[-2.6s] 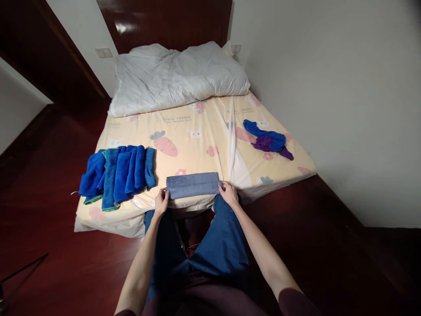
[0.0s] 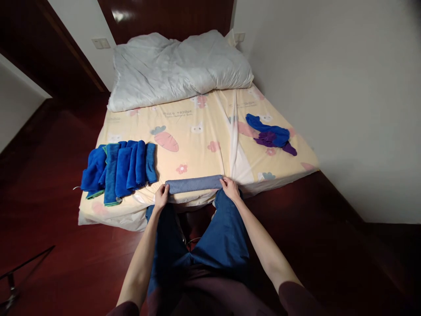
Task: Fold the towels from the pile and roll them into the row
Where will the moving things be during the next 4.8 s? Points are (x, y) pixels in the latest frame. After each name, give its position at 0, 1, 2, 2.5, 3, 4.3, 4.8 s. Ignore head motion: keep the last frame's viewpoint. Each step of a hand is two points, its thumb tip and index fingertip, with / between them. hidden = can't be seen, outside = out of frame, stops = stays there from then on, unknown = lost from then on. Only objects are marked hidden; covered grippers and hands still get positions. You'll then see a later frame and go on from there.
gray-blue towel: (194, 184) (193, 185) (194, 186) (194, 178) (162, 169) (151, 176) (157, 171)
left hand: (169, 185)/(168, 191) (170, 185)/(173, 182) unknown
right hand: (221, 180)/(220, 181) (221, 188)/(209, 179) (204, 190)/(202, 180) (204, 190)/(204, 176) (165, 190)/(168, 183) (147, 190)/(149, 182) (160, 180)/(171, 166)

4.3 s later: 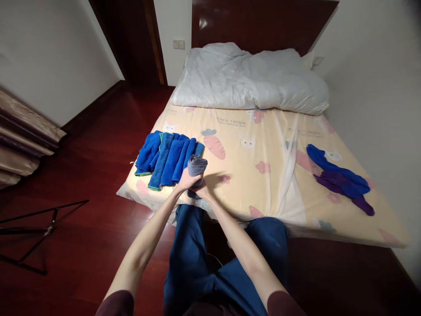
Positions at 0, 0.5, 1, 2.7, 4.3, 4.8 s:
gray-blue towel: (196, 173) (202, 170) (199, 159) (196, 163) stops
bright blue towel: (338, 170) (338, 170) (338, 170) (375, 164) (245, 231) (247, 236)
left hand: (202, 174)/(199, 170) (189, 155)/(182, 144) (209, 166)/(212, 161) (251, 219)/(259, 212) (218, 249)/(213, 238) (236, 288)/(242, 274)
right hand: (190, 186)/(193, 179) (206, 182)/(218, 171) (189, 182)/(191, 169) outside/(419, 163) unknown

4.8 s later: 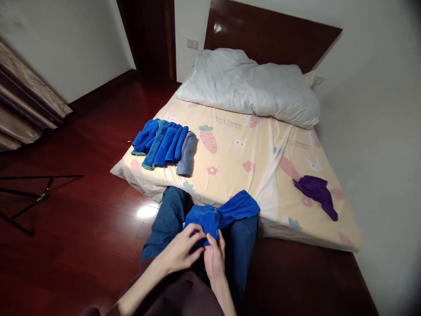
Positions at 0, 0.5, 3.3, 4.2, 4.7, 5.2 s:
bright blue towel: (219, 215) (201, 208) (263, 219) (257, 260) (280, 152) (260, 163)
left hand: (198, 244)/(205, 235) (178, 234)/(185, 233) (130, 145)/(131, 142) (172, 176)/(164, 177) (216, 110)/(210, 111) (202, 161)/(201, 160)
right hand: (209, 233)/(210, 227) (191, 232)/(195, 228) (351, 235)/(345, 231) (402, 289)/(391, 282) (393, 179)/(397, 178) (321, 200)/(317, 197)

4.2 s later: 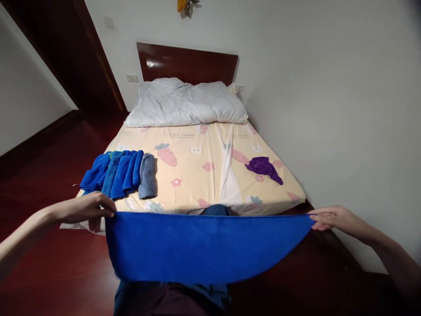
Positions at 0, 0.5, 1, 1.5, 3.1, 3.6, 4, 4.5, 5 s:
bright blue towel: (204, 246) (215, 150) (209, 165) (210, 177) (205, 182) stops
left hand: (121, 204)/(114, 209) (151, 133)/(148, 135) (161, 179)/(161, 179) (161, 195)/(161, 196) (173, 189)/(170, 180) (172, 193)/(170, 179) unknown
right hand: (310, 217)/(306, 215) (286, 145)/(288, 143) (264, 176)/(262, 174) (266, 193)/(263, 192) (245, 184)/(249, 179) (251, 174)/(252, 170) (253, 163)/(254, 162) (208, 176)/(207, 169) (232, 168)/(233, 162)

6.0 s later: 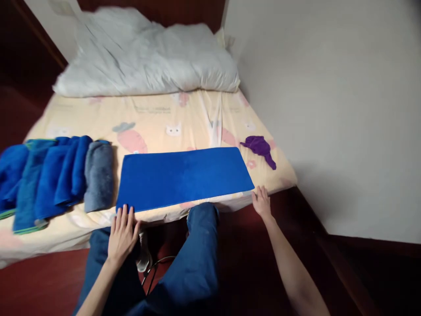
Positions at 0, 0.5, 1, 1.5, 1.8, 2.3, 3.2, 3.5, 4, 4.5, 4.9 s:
bright blue towel: (184, 177) (184, 177) (184, 177) (192, 176) (193, 174) (190, 173) (192, 174) (194, 170) (211, 152) (195, 146) (168, 277)
left hand: (138, 223)/(133, 206) (112, 260)/(112, 243) (114, 257)/(114, 242) (115, 255)/(115, 241) (139, 229)/(143, 220) (188, 153)/(189, 151) (190, 145)/(192, 145) (191, 136)/(192, 137) (169, 81)/(165, 71) unknown
right hand: (252, 192)/(257, 186) (198, 212)/(196, 206) (196, 202)/(196, 202) (195, 195)/(193, 199) (196, 196)/(194, 199) (197, 197)/(194, 198) (197, 198)/(194, 202) (201, 198)/(194, 202) (281, 185)/(275, 174) unknown

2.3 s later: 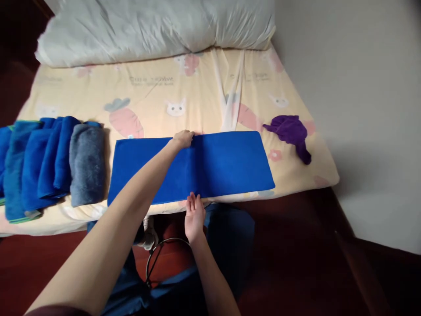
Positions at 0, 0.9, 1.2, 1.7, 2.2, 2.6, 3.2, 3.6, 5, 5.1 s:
bright blue towel: (194, 165) (195, 167) (197, 163) (212, 152) (135, 173) outside (141, 180) (135, 113) (166, 177) (169, 176)
left hand: (192, 140)/(194, 137) (194, 130)/(196, 129) (194, 119)/(195, 119) outside unknown
right hand: (199, 197)/(195, 196) (198, 200)/(195, 203) (201, 203)/(194, 206) (413, 306)/(351, 219) unknown

